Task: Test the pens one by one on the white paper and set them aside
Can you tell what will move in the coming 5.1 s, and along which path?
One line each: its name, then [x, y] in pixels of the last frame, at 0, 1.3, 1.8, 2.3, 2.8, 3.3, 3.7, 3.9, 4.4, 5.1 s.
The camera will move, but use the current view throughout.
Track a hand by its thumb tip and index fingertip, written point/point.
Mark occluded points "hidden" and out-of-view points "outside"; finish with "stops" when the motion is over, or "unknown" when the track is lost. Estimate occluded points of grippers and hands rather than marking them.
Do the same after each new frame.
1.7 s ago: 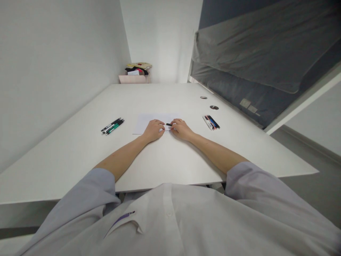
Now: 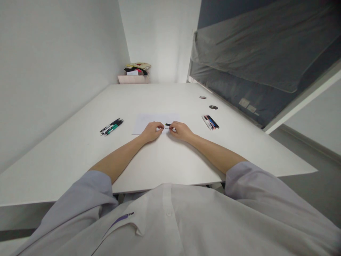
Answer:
yellow pen with black grip: [170, 125] [170, 125] [173, 126] [173, 125] [179, 124] [176, 125] [171, 126] stops
thin pen ink refill: [167, 129] [166, 129] [165, 127] [161, 127] [158, 125] [160, 125] [161, 126] hidden hidden hidden
left hand: [162, 130]/[164, 129] [165, 130]/[167, 130] [160, 128]/[161, 129] [156, 128]/[157, 128] [153, 126]/[155, 127] [154, 127]/[156, 127] [159, 128]/[161, 128] stops
right hand: [171, 131]/[169, 131] [171, 130]/[168, 131] [175, 124]/[172, 124] [174, 127]/[173, 125] [181, 124]/[177, 124] [178, 125]/[175, 125] [174, 128]/[170, 127] stops

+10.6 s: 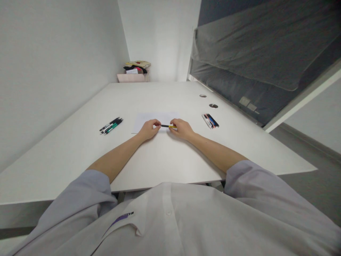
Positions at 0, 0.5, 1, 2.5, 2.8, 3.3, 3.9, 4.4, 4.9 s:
yellow pen with black grip: [170, 127] [171, 126] [170, 126] [170, 119] [176, 121] [182, 118] [181, 117] [179, 119] [171, 121]
right hand: [170, 128]/[169, 124] [171, 128]/[169, 127] [170, 126]/[168, 127] [181, 111]/[177, 116] [167, 125]/[167, 124] [174, 121]/[175, 125] [174, 122]/[175, 125] [170, 123]/[170, 122] [180, 108]/[169, 120]

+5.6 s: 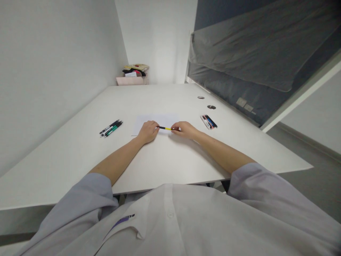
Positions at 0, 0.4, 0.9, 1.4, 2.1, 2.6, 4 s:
yellow pen with black grip: [168, 129] [171, 130] [202, 121] [204, 122] [204, 122] hidden [204, 123]
left hand: [158, 128]/[159, 128] [160, 130]/[162, 129] [156, 126]/[157, 126] [156, 126]/[157, 126] [156, 128]/[157, 127] [156, 130]/[156, 127] [149, 130]/[149, 129]
right hand: [171, 131]/[170, 131] [176, 132]/[178, 134] [204, 122]/[205, 123] [204, 124]/[205, 125] [206, 124]/[206, 124] [191, 121]/[191, 121] [177, 130]/[177, 128]

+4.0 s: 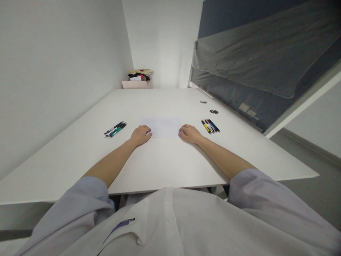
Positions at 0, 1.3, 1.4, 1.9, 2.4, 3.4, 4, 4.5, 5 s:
green pen with black grip: [118, 130] [126, 132] [128, 132] [138, 132] [161, 125] [166, 126] stops
left hand: [151, 133]/[151, 132] [127, 126]/[127, 123] [128, 125]/[129, 121] [137, 126]/[140, 122] [154, 127]/[153, 121] [155, 128]/[157, 126] [158, 126]/[155, 125] stops
right hand: [179, 134]/[179, 132] [189, 121]/[184, 124] [191, 120]/[187, 123] [187, 128]/[184, 128] [172, 131]/[170, 128] [175, 127]/[176, 126] [177, 125]/[178, 124] [177, 126]/[180, 126] [179, 127]/[180, 127]

